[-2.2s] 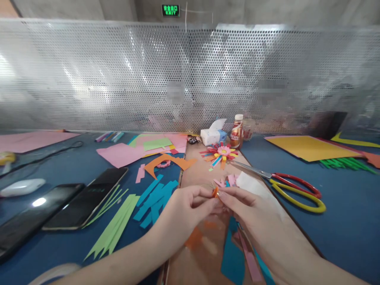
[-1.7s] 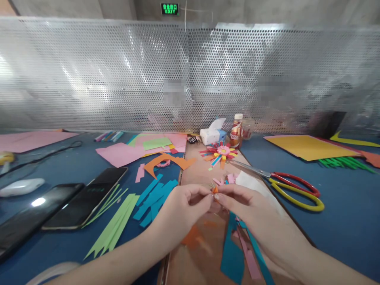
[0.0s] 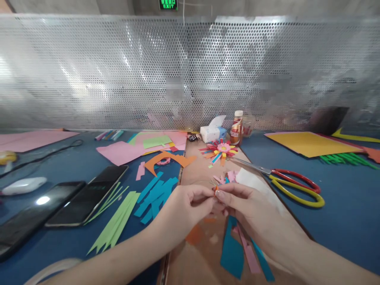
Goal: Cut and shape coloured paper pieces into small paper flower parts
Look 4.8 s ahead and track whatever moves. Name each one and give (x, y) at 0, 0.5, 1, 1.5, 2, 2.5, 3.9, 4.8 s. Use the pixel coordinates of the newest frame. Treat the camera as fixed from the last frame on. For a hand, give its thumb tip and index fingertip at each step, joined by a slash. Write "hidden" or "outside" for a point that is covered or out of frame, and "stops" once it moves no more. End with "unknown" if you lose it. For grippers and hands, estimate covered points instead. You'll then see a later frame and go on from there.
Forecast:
small folded orange paper piece: (216, 190) (216, 192) (218, 202) (218, 201) (215, 195) (214, 193) (217, 193) (219, 195)
left hand: (219, 198)/(229, 198) (218, 201)/(227, 206) (219, 204)/(224, 209) (219, 206)/(220, 217) (214, 204)/(216, 212) (215, 197)/(211, 210) (214, 195)/(214, 199) (214, 193)/(214, 199)
right hand: (216, 191)/(215, 196) (215, 192)/(214, 193) (218, 195)/(220, 201) (231, 176)/(236, 197) (216, 196)/(223, 215) (218, 200)/(224, 213) (218, 193)/(221, 200) (224, 191)/(232, 203)

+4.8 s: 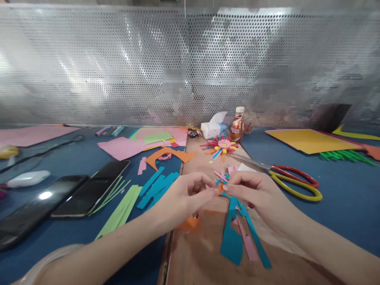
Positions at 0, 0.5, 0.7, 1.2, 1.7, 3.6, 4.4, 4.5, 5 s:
small folded orange paper piece: (220, 188) (220, 187) (221, 181) (216, 182) (207, 173) (190, 153) (192, 158) stops
scissors with red and yellow handles: (275, 171) (275, 171) (275, 171) (276, 171) (280, 167) (244, 194) stops
left hand: (215, 186)/(216, 192) (220, 184)/(220, 201) (222, 187)/(227, 184) (216, 182)/(219, 184) (208, 175)/(213, 176) (195, 154)/(184, 132) (197, 158)/(186, 137) stops
right hand: (226, 184)/(233, 196) (239, 202)/(227, 198) (232, 205)/(221, 195) (281, 171)/(287, 175) (284, 169)/(294, 168) (237, 177)/(228, 190) (238, 181)/(230, 195) (238, 181)/(230, 196) (237, 181)/(234, 198)

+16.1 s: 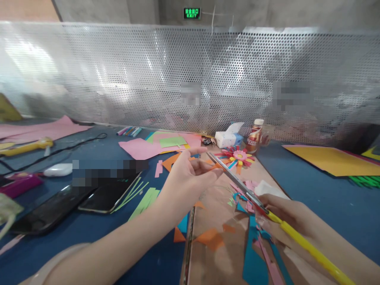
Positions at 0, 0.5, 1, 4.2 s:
small folded orange paper piece: (217, 167) (217, 167) (217, 167) (206, 160)
left hand: (221, 169)/(209, 150) (222, 169)/(209, 150) (222, 168)/(209, 151) (209, 161)/(200, 146)

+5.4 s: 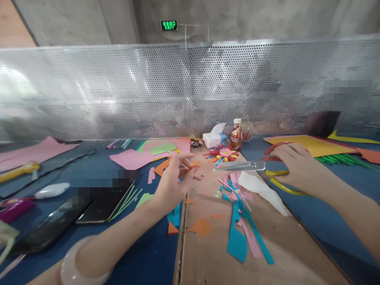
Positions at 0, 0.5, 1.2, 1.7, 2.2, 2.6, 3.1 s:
small folded orange paper piece: (195, 165) (194, 165) (198, 171) (208, 185) (207, 194) (208, 199) (212, 209)
scissors with red and yellow handles: (267, 167) (281, 163) (279, 167) (276, 171) stops
left hand: (197, 169)/(195, 157) (197, 167)/(196, 166) (199, 168)/(200, 168) (207, 182)/(207, 181) (205, 193)/(203, 190) (207, 197)/(204, 196) (213, 205)/(214, 211)
right hand: (269, 171)/(270, 159) (279, 167)/(290, 168) (250, 166)/(244, 165) (209, 180)/(207, 188) (209, 191)/(209, 196) (207, 196)/(213, 201) (215, 198)/(215, 207)

